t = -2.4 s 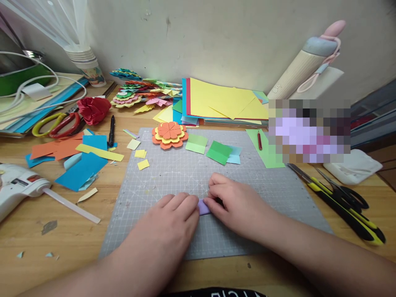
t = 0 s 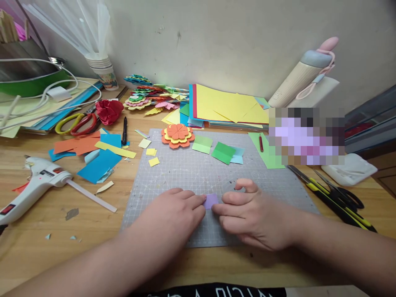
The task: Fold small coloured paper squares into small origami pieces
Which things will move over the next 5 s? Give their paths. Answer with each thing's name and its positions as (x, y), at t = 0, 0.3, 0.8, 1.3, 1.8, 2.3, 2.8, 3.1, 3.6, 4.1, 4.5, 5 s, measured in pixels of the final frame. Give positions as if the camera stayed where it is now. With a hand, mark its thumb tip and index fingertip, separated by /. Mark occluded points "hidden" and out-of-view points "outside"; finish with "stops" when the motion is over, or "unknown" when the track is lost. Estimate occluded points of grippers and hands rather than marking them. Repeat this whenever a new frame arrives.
small purple paper square: (207, 202) (207, 202) (208, 201) (207, 203) (208, 201) (211, 199) (216, 199) (213, 202) (207, 201) (207, 203) (205, 201) (203, 201)
left hand: (196, 219)/(203, 214) (195, 218)/(206, 213) (197, 220)/(208, 212) (181, 223)/(190, 222) (196, 206)/(204, 198) (206, 200)/(208, 201) (206, 197)/(214, 194) (210, 204)/(210, 203) (200, 195)/(205, 206) (209, 212)/(198, 217) (198, 197)/(195, 200) (197, 199)/(194, 205)
right hand: (233, 227)/(231, 228) (244, 221)/(241, 226) (233, 219)/(227, 222) (234, 219)/(228, 222) (227, 207)/(229, 215) (218, 203)/(216, 209) (218, 205)/(225, 213) (216, 206)/(223, 217) (221, 207)/(215, 199) (216, 213)/(215, 215) (216, 200)/(208, 200) (215, 208)/(206, 202)

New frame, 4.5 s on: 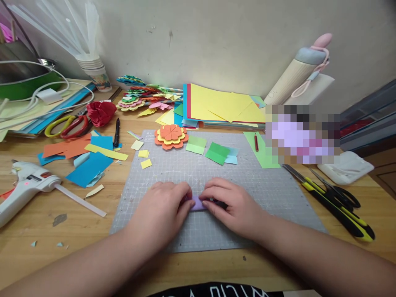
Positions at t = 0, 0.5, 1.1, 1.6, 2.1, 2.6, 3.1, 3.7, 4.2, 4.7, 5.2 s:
left hand: (190, 200)/(188, 203) (189, 202)/(186, 208) (191, 208)/(190, 210) (192, 207)/(190, 205) (190, 209)/(191, 203) (192, 210)/(187, 211) (190, 202)/(191, 204) (175, 207)/(191, 203) stops
right hand: (208, 202)/(200, 203) (206, 211)/(198, 205) (207, 208)/(196, 202) (203, 206)/(197, 197) (203, 209)/(197, 199) (205, 209)/(196, 207) (207, 205)/(196, 205) (207, 207)/(194, 205) (208, 204)/(194, 203) (207, 206)/(194, 202) (205, 207)/(194, 205)

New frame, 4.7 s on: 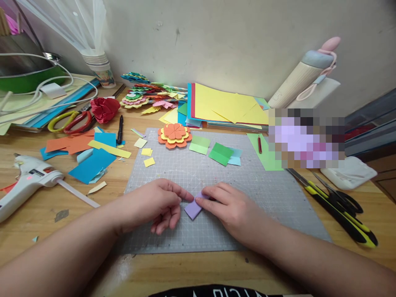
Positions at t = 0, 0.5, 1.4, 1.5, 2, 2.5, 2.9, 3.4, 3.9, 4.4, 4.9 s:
left hand: (181, 206)/(194, 203) (180, 207)/(193, 203) (181, 206)/(194, 202) (181, 207)/(194, 203) (188, 206)/(194, 209) (192, 194)/(190, 196) (195, 197)/(190, 197) (195, 197)/(191, 197) (197, 198)/(202, 197) stops
right hand: (210, 206)/(197, 202) (208, 207)/(197, 205) (207, 210)/(195, 204) (206, 210)/(194, 204) (210, 209)/(193, 203) (214, 209)/(200, 212) (220, 214)/(209, 222) (223, 217)/(214, 222) (234, 203)/(235, 215) (223, 226)/(202, 219) (211, 250)/(202, 253)

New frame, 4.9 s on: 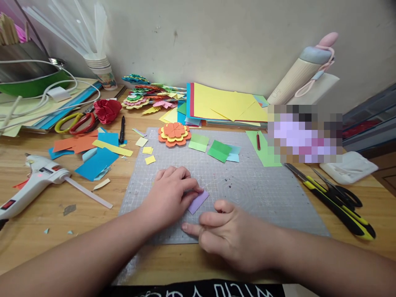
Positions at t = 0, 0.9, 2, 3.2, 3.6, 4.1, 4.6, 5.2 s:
small purple paper square: (198, 201) (197, 202) (196, 201) (195, 201) (195, 201) (194, 197) (195, 193) (201, 187)
left hand: (196, 194)/(200, 194) (197, 194)/(195, 195) (189, 209)/(212, 198) (189, 194)/(188, 196) (189, 194)/(188, 196) (197, 204)/(195, 197) (199, 200)/(192, 196) (191, 189)/(195, 190)
right hand: (208, 241)/(200, 244) (211, 219)/(204, 215) (218, 191)/(210, 186) (213, 200)/(201, 199) (221, 198)/(209, 200) (210, 204)/(204, 195) (206, 200)/(201, 192) (212, 187)/(210, 191)

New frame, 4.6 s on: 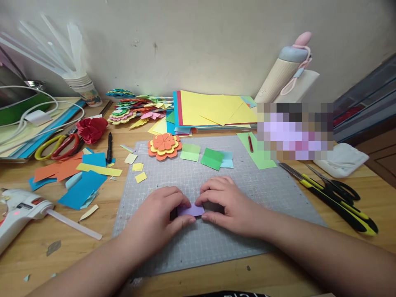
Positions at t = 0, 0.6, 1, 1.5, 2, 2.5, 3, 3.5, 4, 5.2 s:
small purple paper square: (191, 210) (196, 203) (199, 201) (200, 199) (196, 206) (196, 201) (188, 210) (193, 185) (193, 192) (192, 194)
left hand: (196, 218)/(189, 214) (186, 206)/(191, 207) (190, 206)/(190, 217) (186, 209)/(189, 212) (186, 192)/(188, 188) (181, 190)/(187, 190) (184, 192)/(186, 180) (190, 207)/(194, 198) (188, 201)/(192, 204) (187, 204)/(184, 211)
right hand: (203, 216)/(197, 208) (207, 202)/(206, 206) (207, 198)/(204, 200) (206, 202)/(198, 192) (200, 197)/(195, 188) (204, 194)/(197, 181) (202, 196)/(196, 181) (205, 189)/(202, 190) (202, 208)/(199, 202) (203, 198)/(205, 204)

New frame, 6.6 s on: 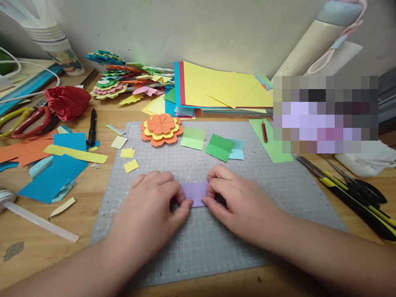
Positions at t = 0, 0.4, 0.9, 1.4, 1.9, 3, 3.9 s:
left hand: (188, 199)/(178, 206) (190, 202)/(197, 208) (178, 201)/(191, 208) (178, 201)/(192, 207) (173, 197)/(193, 206) (186, 201)/(199, 205) (198, 237)/(207, 213)
right hand: (208, 196)/(212, 200) (208, 198)/(211, 199) (208, 220)/(205, 221) (223, 208)/(234, 227) (215, 238)/(207, 235) (219, 197)/(200, 199) (221, 195)/(203, 200)

